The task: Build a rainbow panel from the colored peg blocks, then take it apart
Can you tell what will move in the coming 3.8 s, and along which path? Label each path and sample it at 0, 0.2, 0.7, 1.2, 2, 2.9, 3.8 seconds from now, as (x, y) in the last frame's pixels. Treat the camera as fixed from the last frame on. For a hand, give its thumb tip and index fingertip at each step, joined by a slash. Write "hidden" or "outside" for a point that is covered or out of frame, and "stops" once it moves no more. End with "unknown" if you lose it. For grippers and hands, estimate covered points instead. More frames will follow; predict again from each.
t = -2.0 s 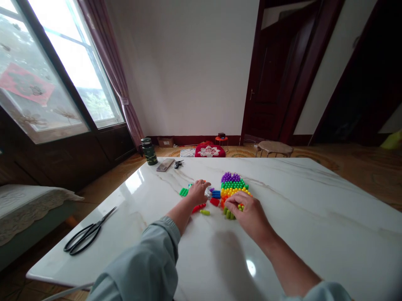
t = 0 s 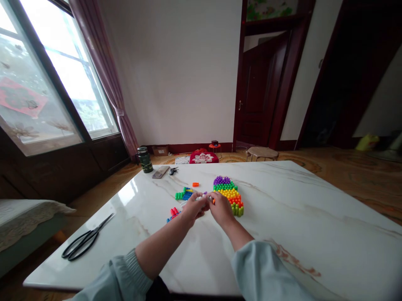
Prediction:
white peg block cluster: (204, 196) (208, 197) (212, 195) (225, 195) (234, 220) (199, 213) (206, 215)
left hand: (209, 193)/(204, 197) (212, 194)/(208, 199) (197, 195)/(199, 196) (185, 207)/(185, 204) (190, 200)/(192, 197) (183, 202)/(183, 199) (183, 199)/(186, 191)
right hand: (207, 198)/(204, 199) (211, 199)/(209, 199) (216, 196)/(215, 195) (230, 195)/(229, 192) (242, 221)/(239, 218) (206, 213)/(204, 213) (204, 201)/(201, 202)

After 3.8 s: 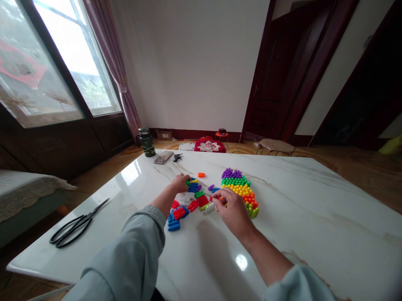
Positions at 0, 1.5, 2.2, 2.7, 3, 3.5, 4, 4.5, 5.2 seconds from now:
bunch of green peg blocks: (189, 182) (202, 193) (215, 201) (195, 211) (195, 211) (196, 222) (204, 220) (198, 211) (201, 214)
small green peg block: hidden hidden hidden hidden hidden hidden (218, 208) (221, 234) (257, 186)
left hand: (187, 190)/(191, 181) (200, 199)/(204, 195) (226, 199)/(223, 200) (206, 206)/(201, 204) (205, 206)/(200, 204) (208, 219)/(208, 209) (215, 214)/(217, 210) (210, 214)/(205, 203) (210, 205)/(207, 202)
right hand: (216, 199)/(212, 200) (212, 204)/(208, 205) (223, 201)/(220, 201) (222, 206)/(217, 204) (218, 205)/(214, 204) (220, 210)/(221, 202) (213, 213)/(214, 205) (224, 236)/(218, 231) (261, 186)/(260, 184)

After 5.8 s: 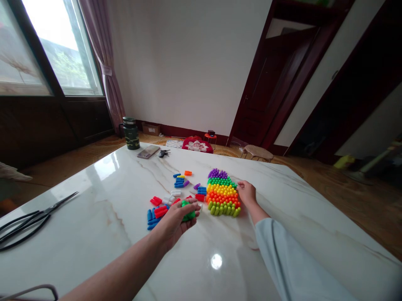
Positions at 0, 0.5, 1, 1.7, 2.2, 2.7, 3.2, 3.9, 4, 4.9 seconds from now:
bunch of green peg blocks: (188, 212) (188, 211) (194, 214) (199, 215) (190, 223) (191, 223) (190, 223) (190, 226) (192, 221) (200, 220)
green peg block: hidden hidden (199, 208) (205, 208) (237, 186) (238, 189) stops
left hand: (198, 203)/(196, 201) (182, 190)/(194, 196) unknown
right hand: (238, 187)/(236, 185) (199, 202)/(197, 195) (201, 212)/(197, 209) (207, 210)/(206, 205) (241, 189)/(242, 186) (243, 192)/(242, 190) (241, 194)/(239, 188) (187, 232)/(186, 221) (193, 227)/(189, 220) (213, 218)/(211, 213)

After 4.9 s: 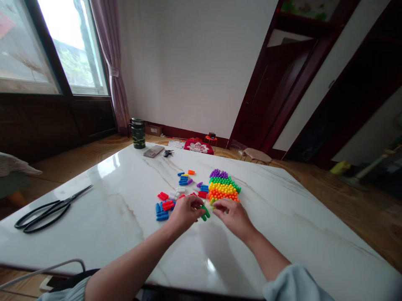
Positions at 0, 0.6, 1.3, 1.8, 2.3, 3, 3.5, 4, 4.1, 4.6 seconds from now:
bunch of green peg blocks: (205, 212) (199, 198) (201, 198) (199, 196) (206, 177) (208, 182) stops
bunch of blue peg blocks: (161, 212) (161, 212) (161, 212) (161, 212) hidden hidden (166, 216) (175, 209) stops
left hand: (204, 211)/(204, 206) (200, 201)/(199, 198) (205, 202)/(201, 199) (202, 195)/(199, 194) (205, 179)/(207, 176) (202, 184)/(204, 180) (164, 206)/(166, 206) (173, 216)/(172, 199) (176, 211)/(174, 197) (183, 205)/(184, 205)
right hand: (216, 211)/(214, 207) (241, 207)/(240, 205) (233, 209)/(237, 205) (242, 210)/(240, 210) (240, 208)/(239, 208) (240, 208)/(239, 208) (242, 209)/(240, 208) (250, 172)/(251, 167) (248, 172)/(248, 167) (206, 208)/(203, 201)

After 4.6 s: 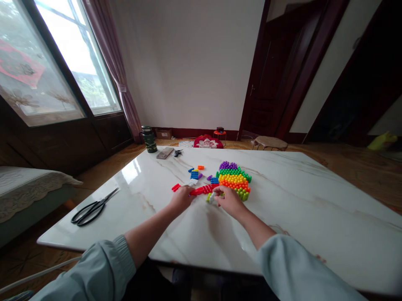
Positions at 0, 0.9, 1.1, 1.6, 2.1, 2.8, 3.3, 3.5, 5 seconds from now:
lime peg block: (209, 197) (209, 197) (209, 197) (209, 197) hidden hidden (220, 188) (258, 183) (248, 194)
red peg block: hidden (230, 198) (226, 200) (221, 212) (221, 216) stops
left hand: (195, 197)/(196, 197) (205, 215)/(211, 205) (203, 208)/(207, 203) (196, 195)/(201, 192) (202, 204)/(206, 200) (206, 198)/(209, 198) (211, 196)/(213, 192) (206, 196)/(209, 194) unknown
right hand: (215, 198)/(212, 192) (233, 200)/(231, 199) (230, 201)/(228, 200) (224, 209)/(221, 209) (223, 212)/(221, 211) (213, 200)/(205, 189) (223, 190)/(218, 188) (255, 187)/(254, 185) (255, 192)/(254, 190)

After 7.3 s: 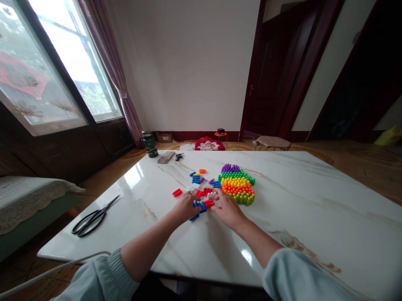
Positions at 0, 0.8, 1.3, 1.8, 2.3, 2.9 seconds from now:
blue three-peg block: (217, 185) (219, 182) (213, 181) (222, 210) stops
left hand: (199, 208)/(201, 201) (216, 188)/(222, 180) (212, 187)/(213, 182) (222, 215)/(224, 208) (202, 183)/(202, 177) (199, 182)/(199, 175)
right hand: (214, 206)/(212, 189) (227, 196)/(223, 192) (224, 197)/(219, 198) (254, 180)/(251, 179) (259, 178)/(256, 176) (249, 181)/(247, 181)

